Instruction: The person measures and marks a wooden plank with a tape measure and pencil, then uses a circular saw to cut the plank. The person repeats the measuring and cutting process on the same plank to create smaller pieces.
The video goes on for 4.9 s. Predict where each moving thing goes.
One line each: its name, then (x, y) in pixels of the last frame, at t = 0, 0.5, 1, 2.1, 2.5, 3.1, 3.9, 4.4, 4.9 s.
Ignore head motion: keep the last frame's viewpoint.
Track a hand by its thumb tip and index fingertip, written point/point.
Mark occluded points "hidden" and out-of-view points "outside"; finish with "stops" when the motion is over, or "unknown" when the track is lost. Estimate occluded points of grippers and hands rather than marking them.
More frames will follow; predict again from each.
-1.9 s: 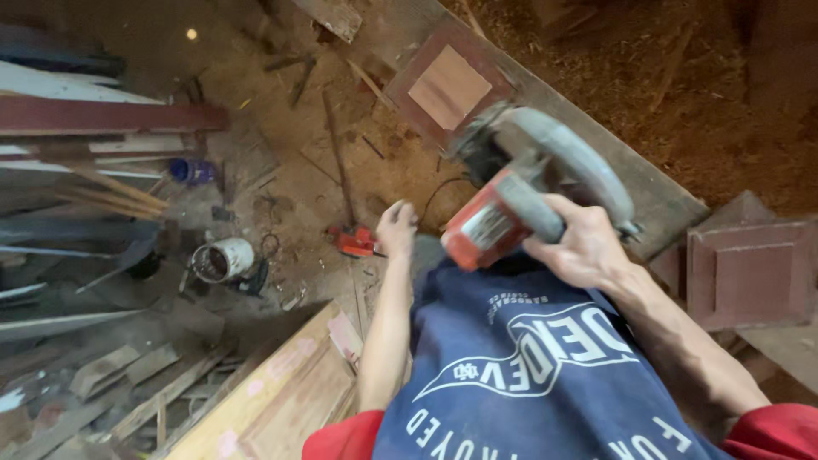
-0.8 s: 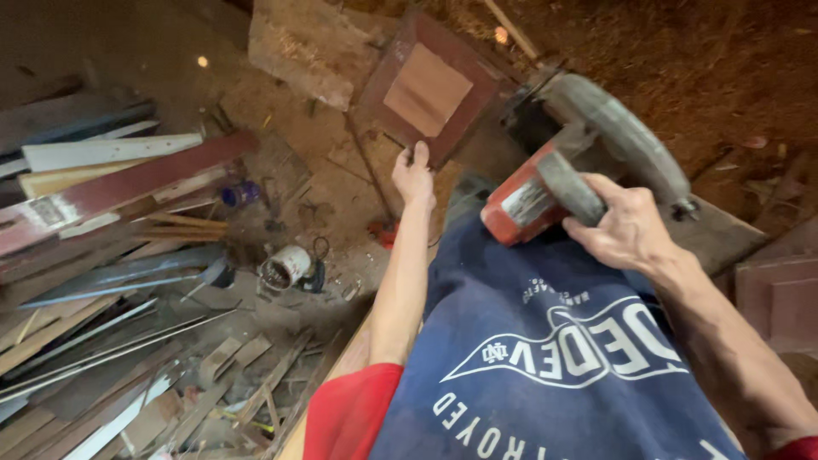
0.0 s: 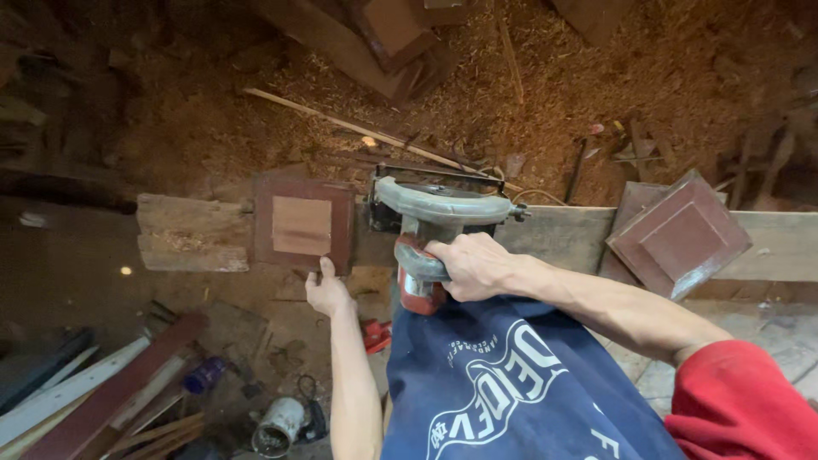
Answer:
red and grey circular saw: (437, 224) (440, 241) (419, 229) (400, 210) (396, 210) (391, 208) (376, 205) (371, 201) (376, 194)
square wooden panel with maroon border: (302, 225) (303, 217) (308, 209) (302, 194) (301, 195) (299, 199) (291, 201) (293, 200) (308, 203)
left hand: (325, 259)/(313, 268) (341, 254)/(298, 238) (355, 251)/(299, 232) (341, 243)/(305, 226) (340, 243)/(305, 226) (346, 244)/(303, 226) (341, 243)/(307, 230) (341, 244)/(316, 226) (378, 243)/(351, 213)
right hand: (448, 283)/(429, 257) (450, 293)/(442, 267) (419, 301)/(409, 273) (396, 292)/(379, 262) (392, 292)/(377, 266) (384, 290)/(367, 262) (371, 286)/(356, 263) (367, 283)/(352, 259) (366, 274)/(355, 251)

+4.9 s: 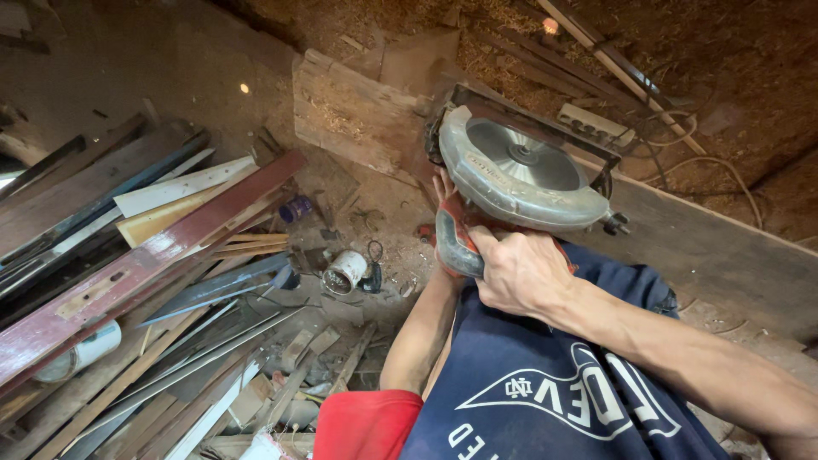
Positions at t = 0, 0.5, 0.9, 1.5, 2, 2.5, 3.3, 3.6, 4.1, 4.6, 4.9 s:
red and grey circular saw: (521, 176) (516, 175) (517, 174) (511, 168) (484, 169) (585, 240) (438, 404) (426, 371) (401, 276) (407, 242) (327, 346)
square wooden panel with maroon border: (432, 143) hidden hidden hidden (560, 157) (425, 102) stops
left hand: (501, 215)/(478, 170) (505, 198)/(466, 180) (511, 202)/(464, 206) (489, 238)/(473, 229) (470, 241)/(471, 220) (444, 221)/(428, 215) (464, 380)/(460, 376) (509, 392)/(508, 389) (476, 349)/(476, 348) (456, 287)/(458, 285) (456, 279)/(456, 277)
right hand: (483, 270)/(477, 239) (483, 269)/(471, 234) (483, 267)/(469, 230) (478, 261)/(467, 226) (451, 253)/(440, 221) (579, 314)/(582, 274) (468, 428)/(455, 404) (445, 386)/(429, 367) (418, 293)/(403, 284) (422, 249)/(416, 244) (437, 248)/(432, 249)

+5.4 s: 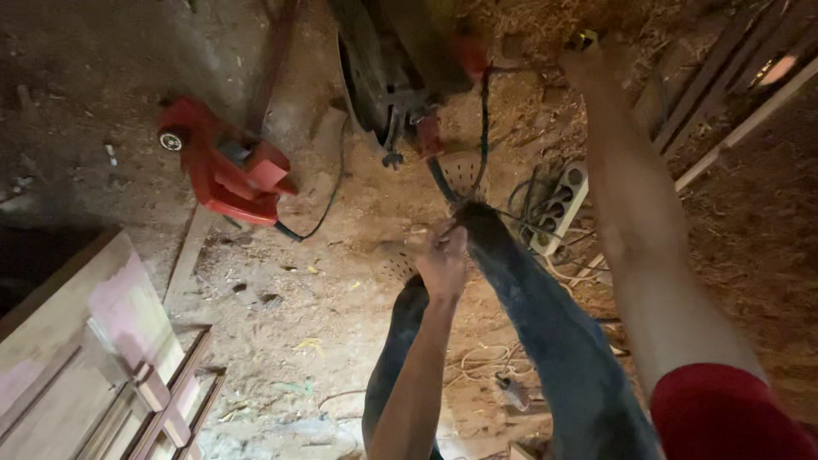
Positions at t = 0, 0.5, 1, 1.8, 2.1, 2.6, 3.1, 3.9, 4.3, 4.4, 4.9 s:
yellow and black tape measure: (583, 42) (707, 220) hidden hidden hidden hidden hidden hidden hidden hidden hidden
left hand: (459, 235)/(451, 228) (475, 279)/(461, 258) outside outside outside outside outside outside outside outside outside
right hand: (556, 72)/(573, 71) (655, 184)/(685, 171) unknown

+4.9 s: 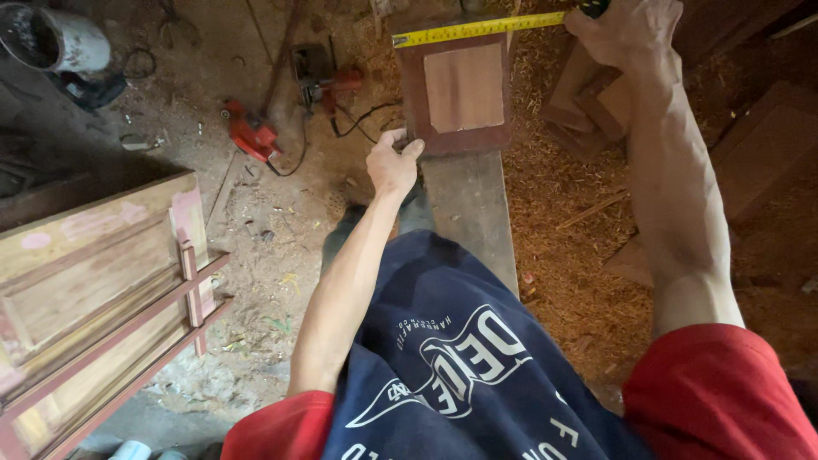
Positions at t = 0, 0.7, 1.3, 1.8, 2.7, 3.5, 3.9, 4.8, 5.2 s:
square wooden panel with maroon border: (463, 88) (452, 98) (244, 301) (244, 301) (244, 301) (244, 301) (244, 301) (556, 234) (583, 315)
yellow and black tape measure: (593, 8) (588, 7) (402, 259) (329, 196) hidden hidden hidden hidden hidden
red electric planer: (252, 134) (252, 134) (252, 134) (252, 134) (115, 138) (95, 359) outside outside outside
left hand: (419, 143)/(408, 136) (418, 146)/(407, 139) (343, 203)/(337, 196) (306, 230)/(303, 229) (286, 288)/(284, 289) (284, 248)/(281, 241) (366, 197)/(358, 179) (447, 145)/(502, 137) (503, 192)/(491, 141)
right hand: (583, 24)/(603, 1) (572, 23)/outside (391, 229)/(388, 235) (310, 185)/(323, 184) (226, 146)/(227, 130) (327, 276)/(338, 254) (433, 337)/(443, 309) (527, 323)/(536, 300) (536, 334)/(546, 319)

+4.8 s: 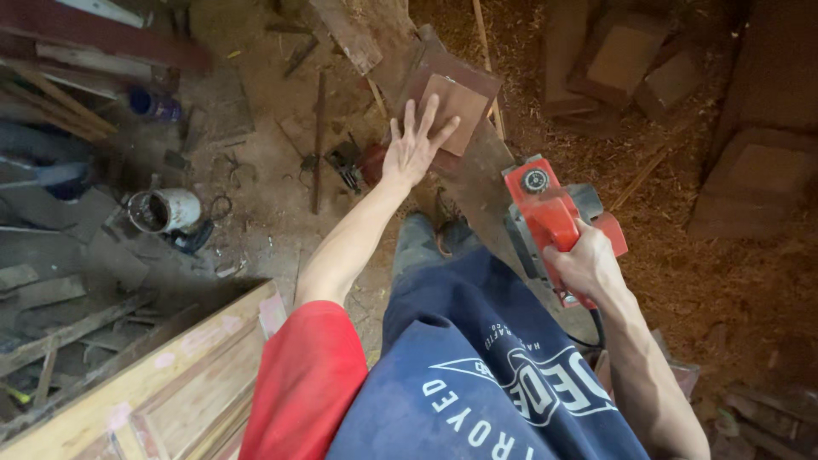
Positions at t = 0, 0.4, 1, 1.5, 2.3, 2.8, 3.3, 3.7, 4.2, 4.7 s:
square wooden panel with maroon border: (450, 112) (417, 107) (390, 89) (401, 79) (405, 108) (428, 93) (397, 95) (370, 97) (399, 44) (429, 93)
red electric planer: (557, 227) (565, 223) (514, 204) (485, 144) (545, 206) (510, 194) (459, 96) (538, 139) (556, 230) (566, 220)
left hand: (418, 146)/(454, 115) (467, 148)/(430, 113) (508, 152)/(497, 118) (493, 159)/(504, 152) (482, 168)/(442, 122) (492, 160)/(496, 144) (481, 169)/(466, 148) (435, 150)/(397, 113) (450, 86)/(402, 47) (477, 137)/(433, 100)
right hand: (550, 250)/(554, 228) (553, 248)/(558, 232) (489, 246)/(499, 239) (453, 178)/(461, 158) (514, 249)/(519, 200) (482, 236)/(491, 225) (428, 99)/(431, 85) (517, 178)/(515, 128) (540, 238)/(545, 232) (551, 236)/(556, 228)

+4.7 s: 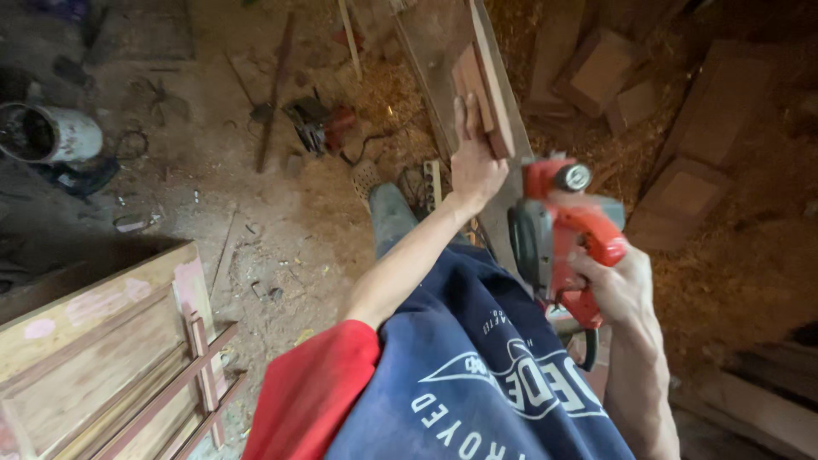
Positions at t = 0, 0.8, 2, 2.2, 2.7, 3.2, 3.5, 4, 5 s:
square wooden panel with maroon border: (483, 83) (475, 81) (477, 129) (472, 131) (464, 103) (477, 98) (498, 93) (498, 93) hidden
red electric planer: (569, 236) (521, 162) (623, 245) (622, 251) (618, 242) (620, 241) (633, 241) (408, 262) (272, 230)
left hand: (499, 138)/(464, 88) (506, 161)/(490, 116) (459, 172)/(447, 157) (458, 158)/(443, 141) (439, 137)/(430, 130) (438, 137)/(430, 133) (418, 179)/(408, 173) (355, 276)/(349, 278) (336, 265)/(336, 266)
right hand: (573, 257)/(576, 249) (532, 205)/(535, 177) (612, 267)/(616, 247) (610, 268)/(614, 247) (608, 258)/(610, 246) (612, 255)/(614, 244) (623, 260)/(625, 246) (429, 292)/(431, 276) (289, 244)/(286, 235)

